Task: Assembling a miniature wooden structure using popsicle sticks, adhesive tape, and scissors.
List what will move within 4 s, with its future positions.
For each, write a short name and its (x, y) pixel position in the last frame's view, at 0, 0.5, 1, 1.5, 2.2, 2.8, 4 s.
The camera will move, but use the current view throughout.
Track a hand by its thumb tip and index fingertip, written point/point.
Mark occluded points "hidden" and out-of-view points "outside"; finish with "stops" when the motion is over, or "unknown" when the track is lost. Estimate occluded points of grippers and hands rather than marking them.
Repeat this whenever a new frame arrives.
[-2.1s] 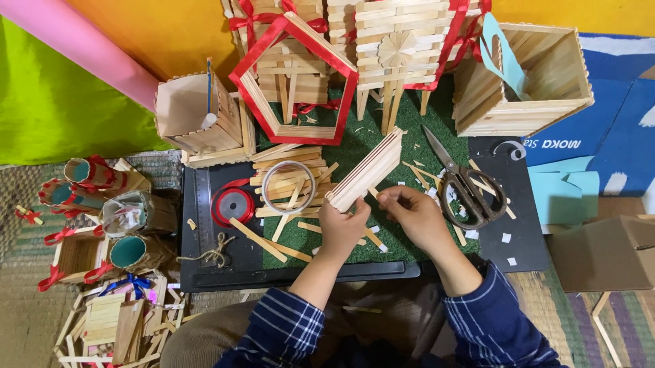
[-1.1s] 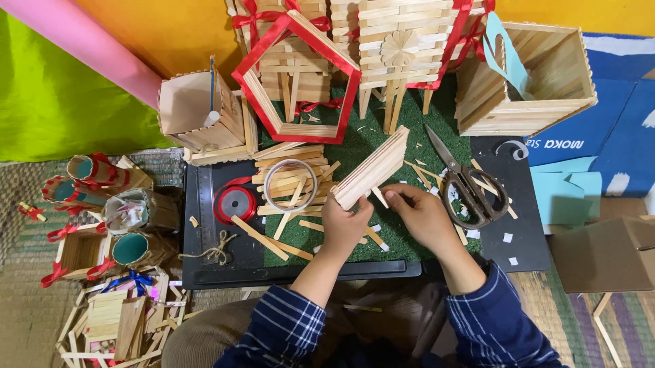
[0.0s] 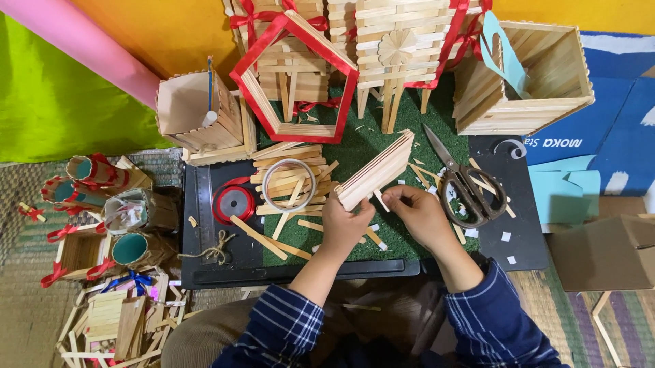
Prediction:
square popsicle-stick frame with a short support leg: (375, 170) (382, 172) (392, 180) (393, 192) (386, 180) stops
left hand: (364, 202)/(354, 191) (367, 202)/(360, 187) (364, 205)/(367, 180) (360, 213)/(371, 173) (362, 198)/(368, 179) (361, 199)/(366, 180) (366, 207)/(366, 168)
right hand: (387, 199)/(385, 201) (403, 178)/(410, 155) (408, 176)/(413, 152) (411, 179)/(414, 148) (379, 196)/(381, 192) (379, 193)/(379, 193) (403, 194)/(401, 185)

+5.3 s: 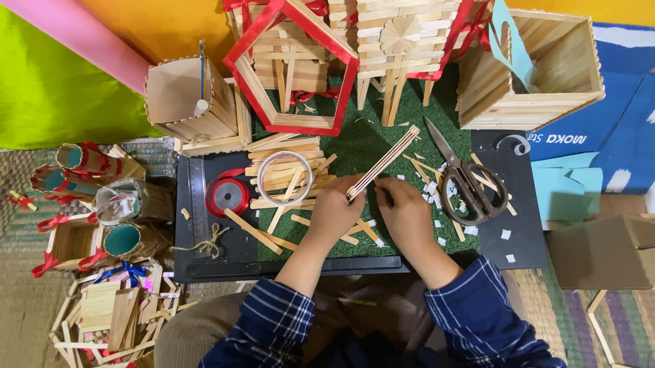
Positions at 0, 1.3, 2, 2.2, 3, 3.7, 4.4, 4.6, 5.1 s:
square popsicle-stick frame with a short support leg: (383, 164) (387, 166) (389, 169) (389, 168) (393, 168) (419, 138) (388, 140) (385, 145) (385, 148)
left hand: (361, 191)/(366, 175) (365, 191)/(376, 174) (365, 194)/(372, 168) (365, 196)/(371, 166) (357, 209)/(371, 168) (344, 191)/(356, 156) (340, 177)/(352, 163) (340, 176)/(350, 166) (340, 178)/(346, 167)
right hand: (378, 189)/(376, 184) (381, 190)/(377, 185) (395, 189)/(391, 179) (404, 188)/(397, 177) (403, 153)/(451, 134) (447, 133)/(461, 80) (391, 114)/(378, 103) (387, 125)/(374, 109) (400, 123)/(387, 96)

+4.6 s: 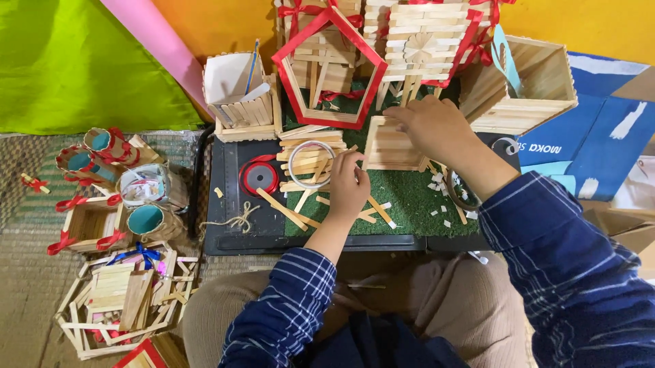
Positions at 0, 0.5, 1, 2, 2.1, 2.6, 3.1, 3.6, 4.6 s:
square popsicle-stick frame with a short support leg: (395, 144) (396, 145) (398, 142) (402, 155) (404, 157) (390, 143) (367, 138) (370, 140) (371, 146)
left hand: (355, 170)/(365, 159) (356, 170)/(363, 159) (357, 168)/(365, 160) (358, 170)/(365, 153) (358, 172)/(366, 154) (391, 188)/(388, 153) (375, 174)/(373, 164) (381, 178)/(368, 156) (373, 180)/(364, 159)
right hand: (399, 125)/(387, 113) (410, 123)/(399, 102) (444, 168)/(443, 150) (433, 167)/(439, 154) (436, 165)/(444, 150) (403, 178)/(411, 177) (412, 164)/(418, 153) (399, 170)/(395, 169) (391, 174)/(390, 175)

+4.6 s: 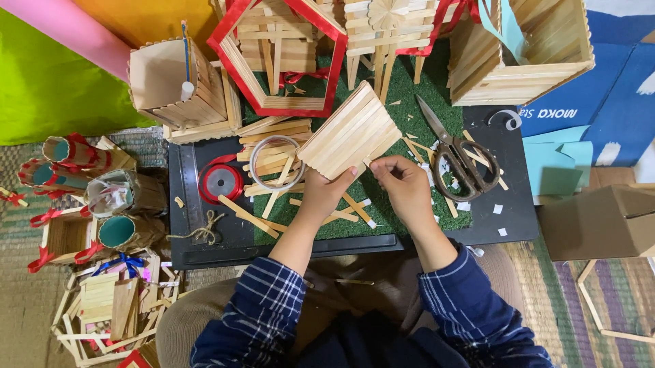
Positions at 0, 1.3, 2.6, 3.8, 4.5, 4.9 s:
square popsicle-stick frame with a short support leg: (349, 133) (350, 133) (372, 128) (374, 132) (398, 165) (395, 178)
left hand: (356, 172)/(346, 146) (355, 169)/(343, 144) (382, 178)/(371, 138) (331, 152)/(325, 127) (361, 180)/(360, 135) (374, 183)/(375, 153)
right hand: (375, 165)/(375, 167) (375, 166)/(377, 168) (362, 178)/(380, 162) (411, 130)/(419, 103) (433, 144)/(430, 138) (424, 152)/(425, 152)

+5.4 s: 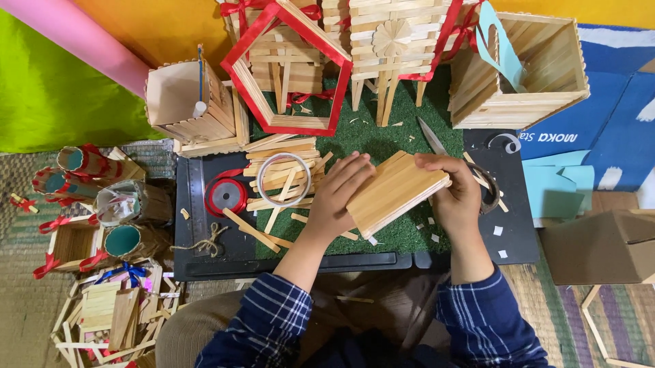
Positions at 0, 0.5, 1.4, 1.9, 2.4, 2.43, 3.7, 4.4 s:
square popsicle-stick frame with a short support leg: (397, 193) (389, 148) (373, 129) (371, 131) (396, 133) (396, 132) (386, 136) (391, 150)
left hand: (377, 198)/(378, 168) (338, 166)/(342, 146) (342, 168)/(335, 138) (341, 168)/(334, 138) (347, 181)/(332, 136) (345, 180)/(338, 137) (372, 190)/(362, 166) (341, 164)/(339, 147)
right hand: (424, 167)/(425, 168) (422, 148)/(427, 133) (410, 129)/(417, 107) (407, 135)/(415, 108) (432, 148)/(432, 127) (431, 148)/(431, 128) (422, 151)/(422, 132) (420, 155)/(421, 139)

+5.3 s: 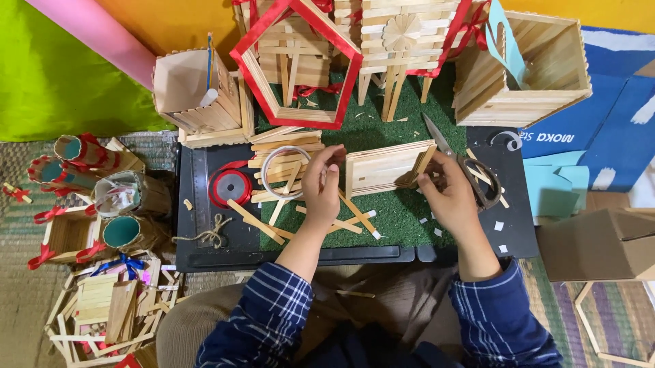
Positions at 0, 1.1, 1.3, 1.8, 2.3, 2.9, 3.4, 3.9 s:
square popsicle-stick frame with a short support leg: (389, 169) (386, 167) (388, 168) (391, 166) (409, 202) (413, 212) (418, 144) (379, 170)
left hand: (335, 161)/(344, 145) (350, 189)/(349, 151) (348, 179)/(342, 145) (343, 168)/(337, 137) (363, 214)/(374, 174) (373, 230)/(392, 183) (349, 197)/(345, 140) (344, 161)/(348, 150)
right hand: (421, 176)/(425, 154) (419, 173)/(427, 151) (420, 174)/(429, 149) (424, 170)/(428, 152) (429, 183)/(432, 177) (433, 188)/(432, 182) (447, 160)/(449, 155) (408, 172)/(418, 150)

